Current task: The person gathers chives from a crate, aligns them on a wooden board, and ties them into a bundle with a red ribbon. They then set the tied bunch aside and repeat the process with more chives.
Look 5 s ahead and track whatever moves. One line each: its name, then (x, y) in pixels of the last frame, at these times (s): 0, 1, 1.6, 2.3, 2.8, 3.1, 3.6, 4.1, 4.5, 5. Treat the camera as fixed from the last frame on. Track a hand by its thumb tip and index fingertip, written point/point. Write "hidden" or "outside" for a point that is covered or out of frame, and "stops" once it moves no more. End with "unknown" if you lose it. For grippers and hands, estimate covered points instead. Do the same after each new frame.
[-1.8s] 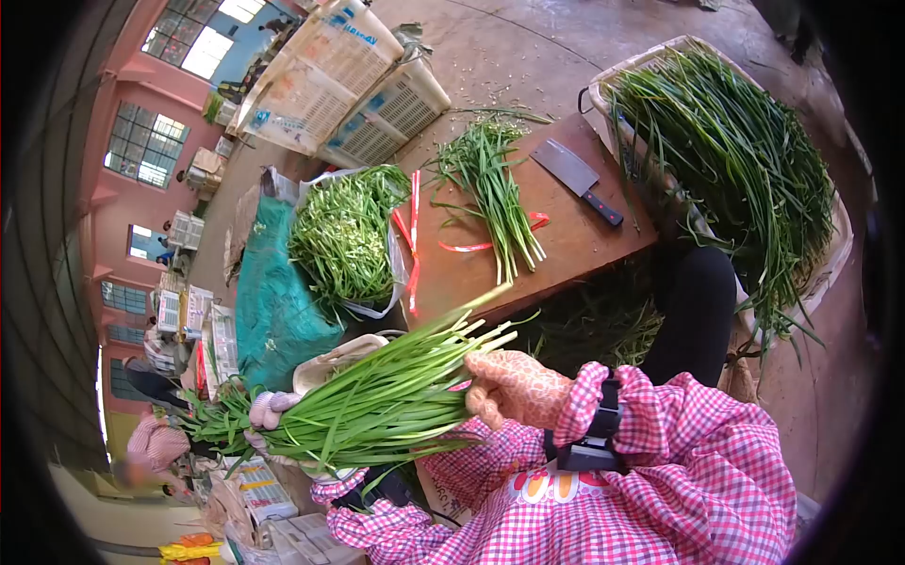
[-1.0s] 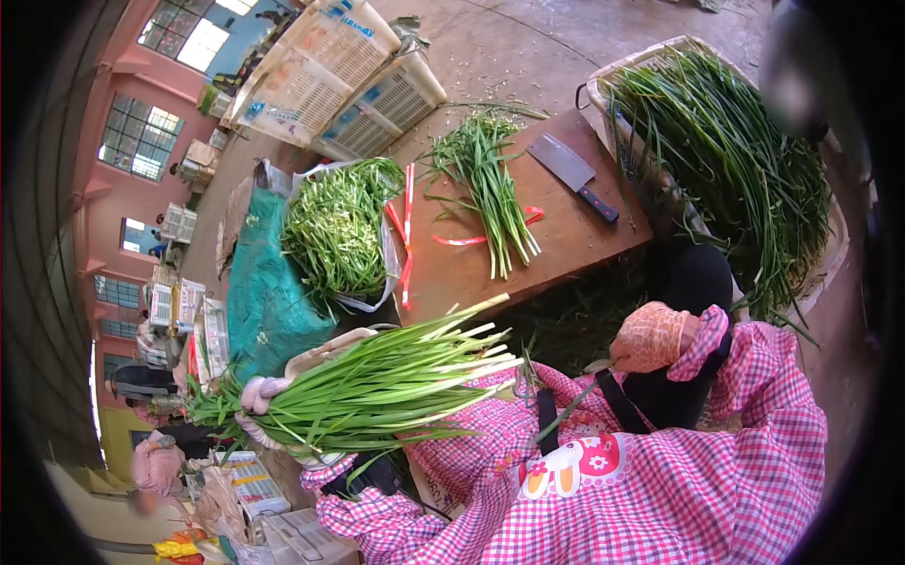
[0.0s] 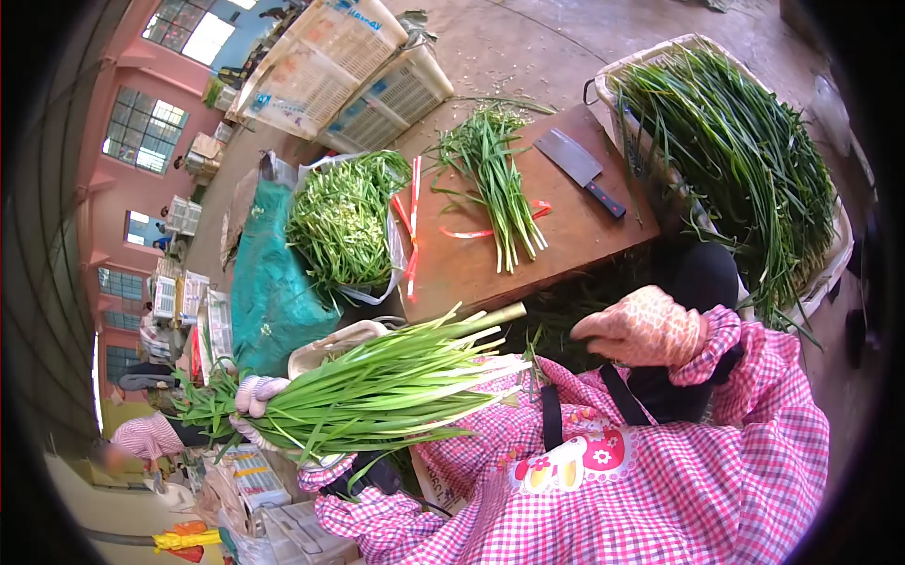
large bunch of green chives: (356, 388) (373, 383) (367, 384) (361, 401) (370, 404) (361, 421) (349, 429) (360, 453) (365, 447) (354, 452)
left hand: (233, 421)/(242, 412) (249, 406)/(259, 400) (245, 405)/(256, 394) (240, 434)/(248, 426) (249, 441)/(255, 431) (240, 453)/(244, 444) (231, 470)/(236, 461) (244, 494)/(247, 486) (249, 495)/(249, 486) (230, 507)/(232, 496)
right hand: (598, 350)/(589, 335) (503, 363)/(495, 360) (587, 448)/(596, 444) (493, 374)/(468, 349) (482, 369)/(479, 389) (563, 398)/(574, 404) (630, 351)/(625, 338) (496, 397)/(477, 374) (539, 378)/(526, 387) (619, 334)/(603, 313)

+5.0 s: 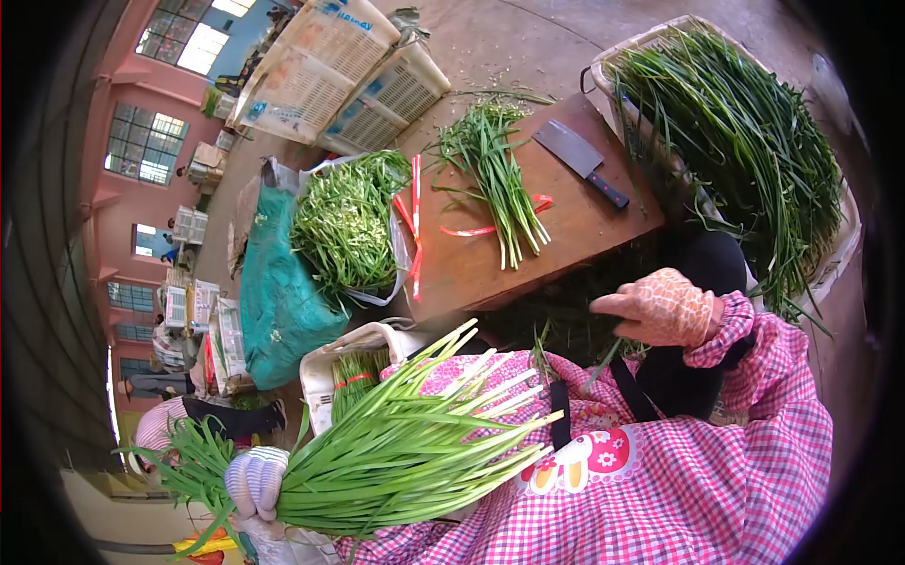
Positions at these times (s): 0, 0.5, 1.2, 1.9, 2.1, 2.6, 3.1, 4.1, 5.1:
large bunch of green chives: (361, 458) (371, 473) (330, 465) (362, 367) (427, 320) (457, 294) (428, 327) (488, 201) (468, 247)
left hand: (241, 515)/(243, 504) (242, 525)/(245, 514) (211, 509)/(219, 500) (433, 356)/(402, 324) (458, 355)/(407, 327) (479, 369)/(462, 325) (442, 353)/(460, 346) (498, 203)/(520, 195) (469, 228)/(484, 221)
right hand: (624, 331)/(608, 309) (469, 377)/(456, 363) (626, 338)/(616, 316) (464, 415)/(435, 319) (474, 370)/(473, 316) (488, 359)/(467, 335) (478, 377)/(454, 352) (504, 134)/(515, 130) (606, 99)/(591, 77)

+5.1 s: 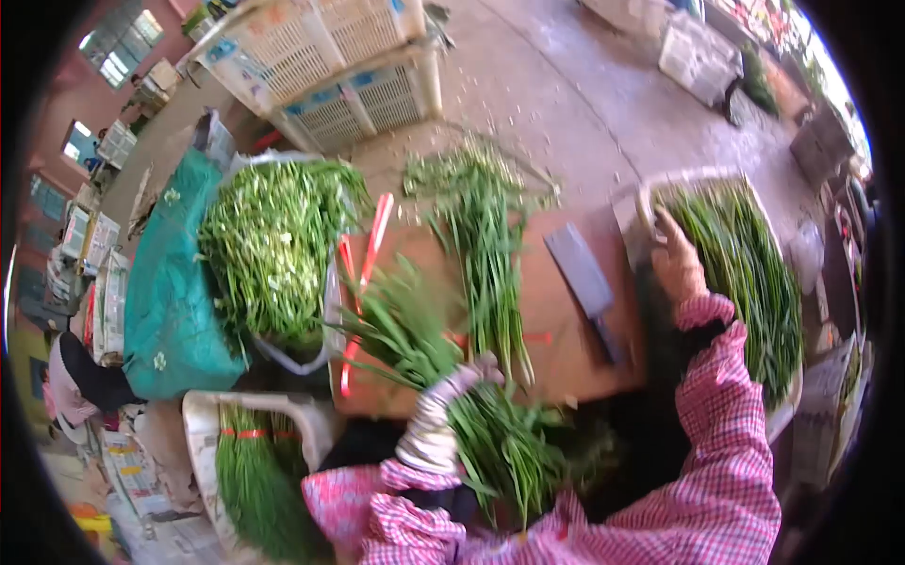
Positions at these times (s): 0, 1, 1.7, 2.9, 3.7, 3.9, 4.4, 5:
large bunch of green chives: (460, 395) (307, 562) outside outside (311, 557) outside outside outside
left hand: (468, 374)/(485, 362) outside outside outside outside outside outside outside
right hand: (658, 249)/(654, 217) (557, 554)/(544, 543) (554, 527)/(551, 522) (531, 524)/(542, 519) outside outside/(470, 552) outside/(454, 560) (477, 554)/(482, 542)

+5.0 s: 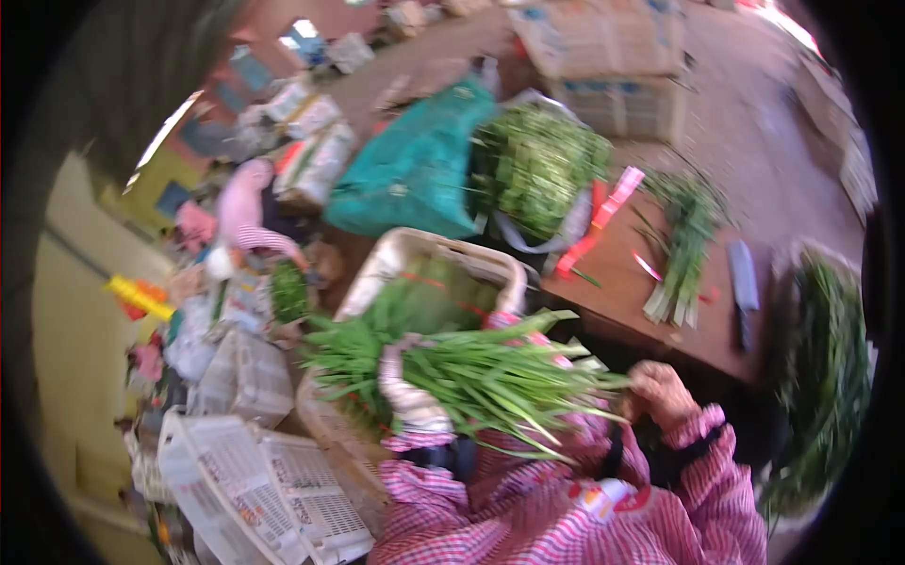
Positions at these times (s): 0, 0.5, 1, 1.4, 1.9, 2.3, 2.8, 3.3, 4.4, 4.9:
large bunch of green chives: (460, 374) (454, 352) (477, 341) (482, 337) (470, 324) (480, 320) (494, 321) (544, 329) (506, 314) (513, 311)
left hand: (387, 348)/(404, 340) (359, 338)/(373, 321) (380, 316)/(396, 306) (388, 305)/(406, 296) (367, 306)/(385, 292) (378, 304)/(396, 293) (388, 302)/(410, 286) (462, 283)/(477, 283) (397, 269)/(415, 263) (425, 272)/(448, 267)
right hand: (639, 381)/(635, 389) (694, 427)/(695, 408) (622, 404)/(626, 385) (628, 383)/(628, 378) (693, 437)/(693, 425) (615, 390)/(618, 361) (612, 398)/(611, 386) (574, 365)/(573, 339) (590, 418)/(583, 394) (607, 425)/(603, 415)

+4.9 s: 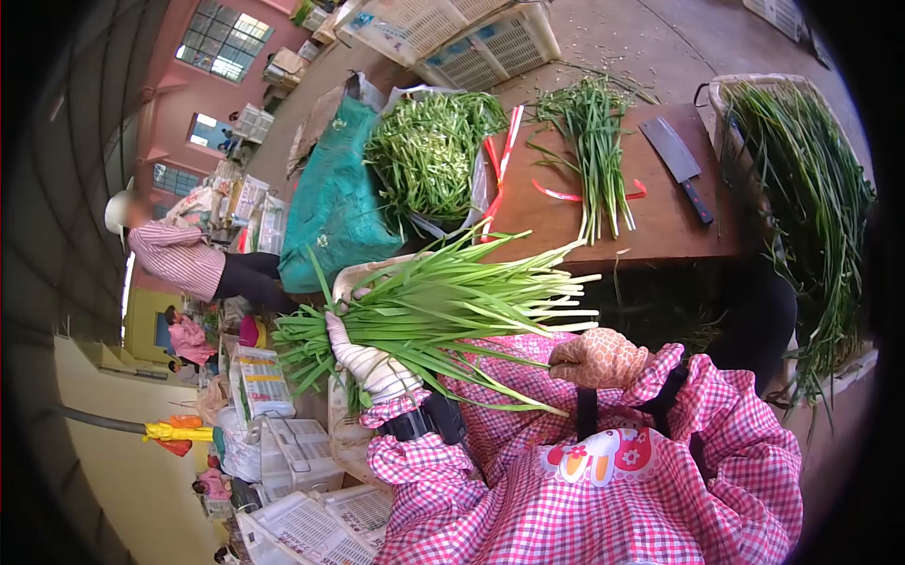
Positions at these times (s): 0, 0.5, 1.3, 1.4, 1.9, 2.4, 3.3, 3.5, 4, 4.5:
large bunch of green chives: (417, 308) (425, 312) (415, 314) (424, 309) (415, 315) (404, 328) (405, 344) (394, 350) (395, 362) (414, 381)
single chive stalk: hidden (528, 352) (646, 163) (627, 151) (594, 174) hidden hidden hidden hidden hidden
left hand: (325, 313)/(341, 300) (336, 307)/(354, 292) (324, 327)/(333, 315) (334, 319)/(345, 307) (335, 321)/(349, 306) (312, 336)/(334, 325) (312, 357)/(318, 358) (298, 362)/(309, 368) (286, 383)/(297, 384) (287, 404)/(302, 405)
right hand: (556, 375)/(555, 366) (602, 369)/(597, 360) (649, 211)/(644, 205) (624, 191)/(622, 178) (593, 228)/(593, 217) (536, 390)/(526, 372) (607, 366)/(601, 360) (662, 361)/(656, 350) (587, 296)/(580, 278) (585, 304)/(588, 280)

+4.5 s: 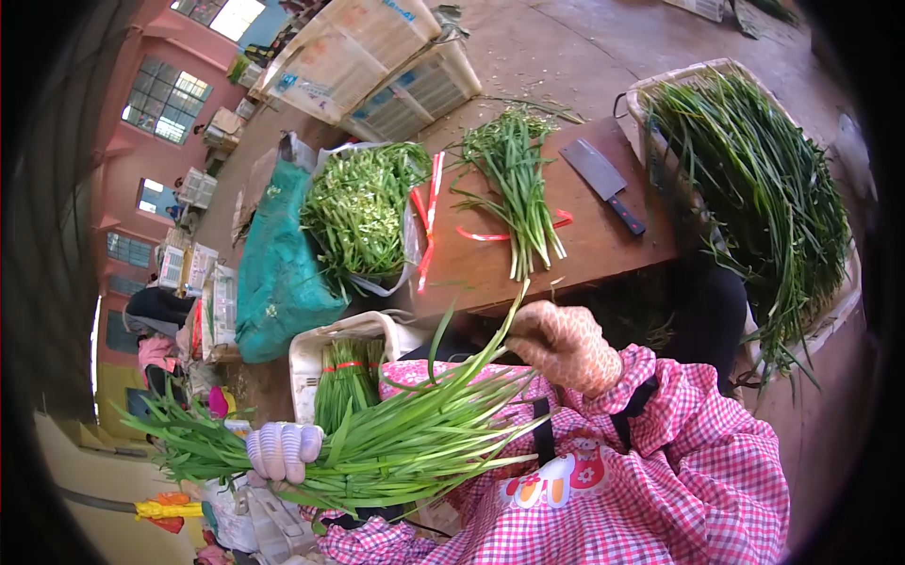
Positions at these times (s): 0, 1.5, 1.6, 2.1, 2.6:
large bunch of green chives: (361, 445) (341, 413) (328, 414) (271, 391) (516, 256)
left hand: (252, 478)/(266, 477) (236, 425)/(251, 428) (230, 423)/(246, 428) (275, 369)/(292, 362) (618, 370)/(573, 282)
right hand: (509, 351)/(509, 328) (588, 374)/(584, 361) (614, 363)/(612, 351) (499, 457)/(468, 349) (512, 399)/(557, 282)

